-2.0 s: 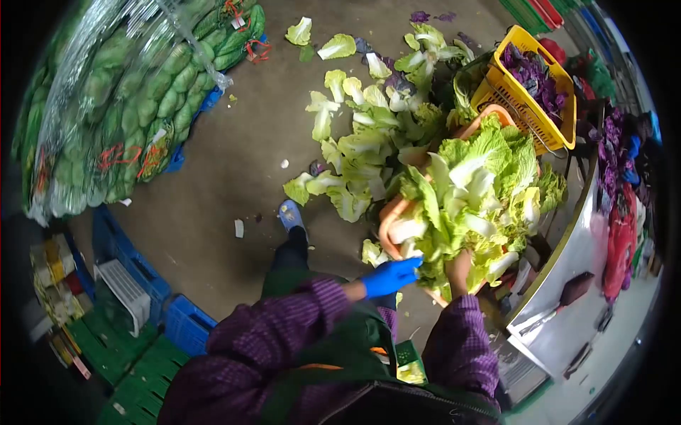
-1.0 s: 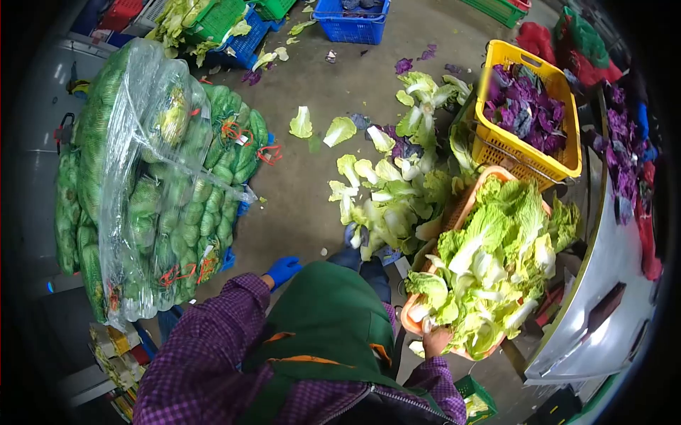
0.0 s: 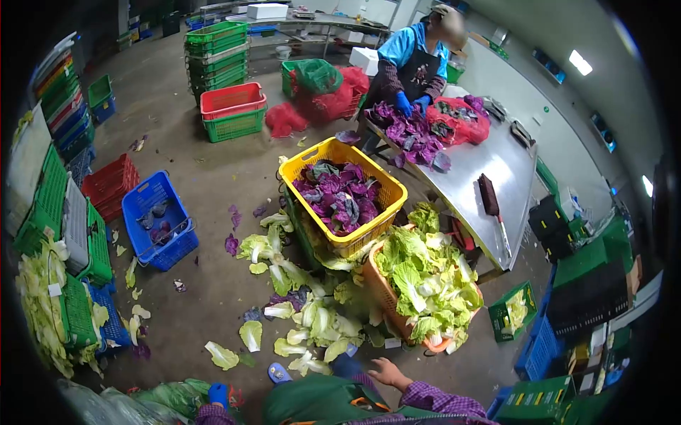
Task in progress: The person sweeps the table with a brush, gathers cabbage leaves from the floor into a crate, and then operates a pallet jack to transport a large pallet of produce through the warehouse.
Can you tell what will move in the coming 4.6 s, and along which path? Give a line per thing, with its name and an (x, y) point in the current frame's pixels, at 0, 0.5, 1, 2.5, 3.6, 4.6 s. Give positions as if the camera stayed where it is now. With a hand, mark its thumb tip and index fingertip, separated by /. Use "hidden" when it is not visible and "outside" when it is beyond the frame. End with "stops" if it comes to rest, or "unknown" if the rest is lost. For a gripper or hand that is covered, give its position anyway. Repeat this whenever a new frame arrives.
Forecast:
large bunch of cabbage leaves: (314, 331) (314, 331) (314, 331) (314, 331) (350, 295) (399, 274)
left hand: (225, 386)/(227, 387) (241, 415)/(239, 414) (256, 407)/(250, 401) (279, 300)/(266, 294) (338, 304)/(333, 298) (396, 271)/(397, 255)
right hand: (369, 372)/(375, 359) (369, 377)/(369, 374) (396, 402)/(394, 403) (338, 336)/(345, 344) (357, 305)/(355, 303) (374, 309)/(383, 305)

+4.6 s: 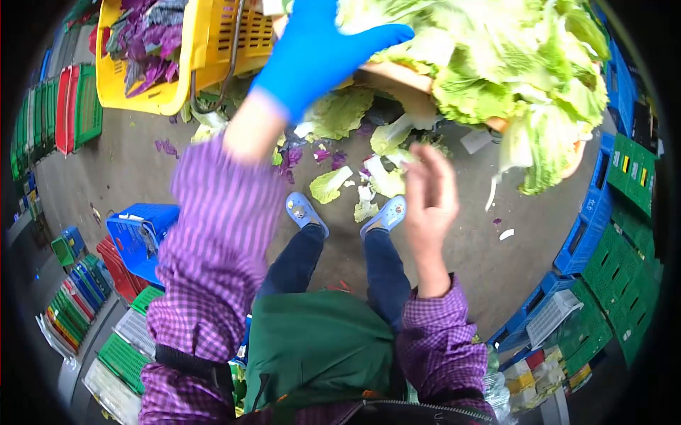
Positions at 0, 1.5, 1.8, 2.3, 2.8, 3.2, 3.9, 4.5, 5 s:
orange crate of cabbage leaves: (479, 69) (479, 69) (479, 69) (479, 69) (479, 69) (449, 53) (457, 76) (504, 48) (592, 81)
large bunch of cabbage leaves: (410, 27) hidden outside hidden hidden hidden hidden hidden hidden
small bunch of cabbage leaves: (367, 175) (340, 161) (451, 249) (590, 48) (504, 34) (512, 58) hidden hidden hidden
left hand: (389, 32)/outside (336, 191)/(332, 169) (406, 308)/(407, 261) unknown
right hand: (405, 169)/(423, 143) (350, 185)/(352, 179) (445, 308)/(441, 281) (624, 133)/(634, 124) (554, 71)/(556, 54) (584, 131)/(571, 133) (587, 119)/(576, 126) (605, 139)/(607, 138) (612, 187)/(613, 171)

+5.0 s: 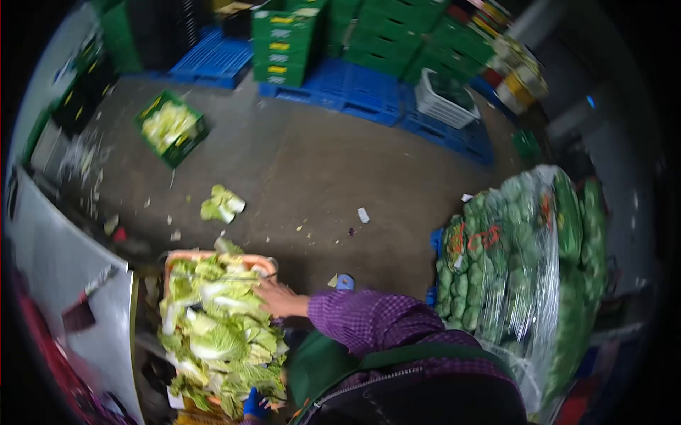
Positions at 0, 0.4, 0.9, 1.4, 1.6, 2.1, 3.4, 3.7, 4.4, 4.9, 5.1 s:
orange crate of cabbage leaves: (221, 327) (255, 276) (255, 276) hidden hidden hidden hidden hidden hidden hidden hidden
left hand: (252, 387)/(254, 389) (268, 338)/(247, 339) (363, 240)/(362, 242) (416, 128)/(408, 128) (463, 107)/(457, 106) (446, 124)/(438, 126) (531, 164)/(531, 163) (554, 189)/(553, 189) (568, 232)/(566, 232) (580, 276)/(579, 275) (575, 283)/(574, 283)
right hand: (266, 308)/(258, 288) (417, 305)/(409, 308) (427, 267)/(422, 269) (456, 169)/(455, 169) (467, 137)/(465, 137) (502, 152)/(500, 155) (546, 206)/(543, 208) (565, 225)/(563, 228) (608, 266)/(606, 266) (615, 271)/(612, 273) (615, 272)/(613, 273)

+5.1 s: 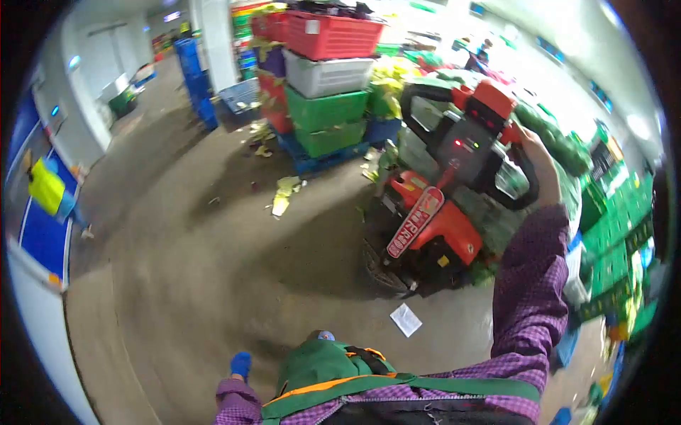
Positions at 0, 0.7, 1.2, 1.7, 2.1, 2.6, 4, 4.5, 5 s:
red electric pallet jack: (428, 218) (409, 242) (411, 245) stops
left hand: (250, 357)/(250, 360) (249, 283)/(251, 282) (253, 267)/(264, 252) (259, 260)/(268, 249) (251, 268)/(259, 259) (251, 272)/(260, 256) (249, 305)/(272, 288) stops
right hand: (507, 125)/(502, 133) (363, 323)/(397, 280) (316, 364)/(352, 332) (307, 360)/(352, 337) (298, 368)/(339, 345) (296, 372)/(335, 347) (291, 376)/(331, 349) stops

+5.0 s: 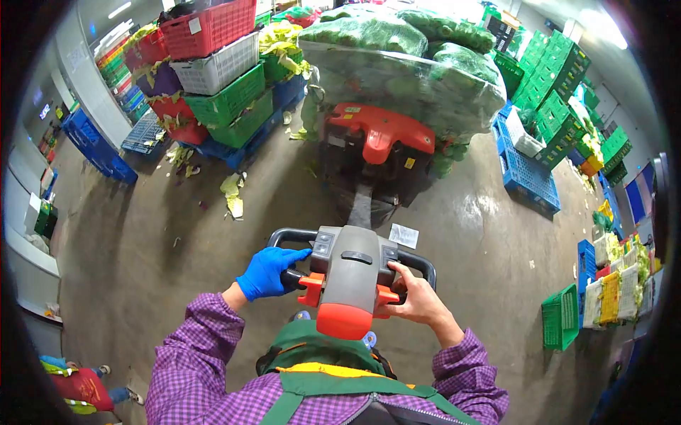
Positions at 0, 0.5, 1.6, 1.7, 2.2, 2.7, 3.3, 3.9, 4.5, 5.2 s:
red electric pallet jack: (371, 172) (373, 170) (326, 202) (335, 197) (394, 214) (394, 209) (401, 195) (394, 183) (390, 183) (388, 183)
left hand: (300, 283)/(311, 253) (302, 282)/(311, 253) (289, 282)/(286, 251) (287, 284)/(285, 255) (260, 294)/(272, 283) (288, 280)/(292, 270) (293, 288)/(300, 277) stops
right hand: (384, 311)/(392, 265) (383, 309)/(392, 264) (366, 305)/(373, 262) (365, 312)/(368, 270) (348, 320)/(372, 287) (378, 305)/(401, 287) (379, 302)/(400, 284) unknown

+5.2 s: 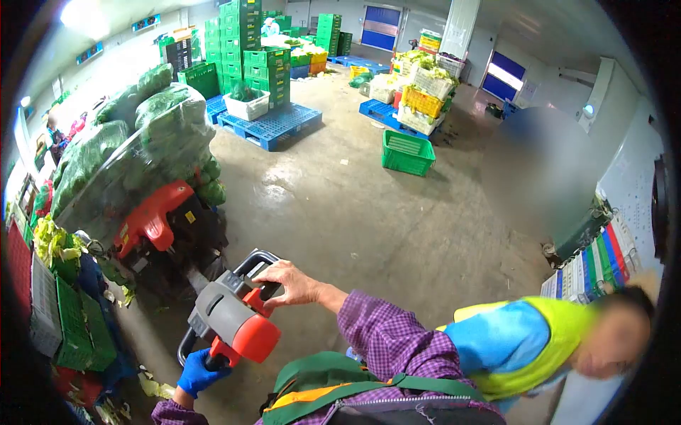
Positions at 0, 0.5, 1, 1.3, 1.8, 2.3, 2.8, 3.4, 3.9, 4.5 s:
red electric pallet jack: (172, 246) (172, 247) (170, 263) (159, 263) (161, 261) stops
left hand: (230, 372)/(223, 361) (229, 373)/(222, 361) (229, 372)/(221, 358) (224, 367)/(213, 346) (235, 373)/(222, 352) stops
right hand: (267, 307)/(256, 281) (275, 275)/(267, 243) (314, 192)/(310, 176) (266, 287)/(246, 265) (276, 302)/(253, 282) stops

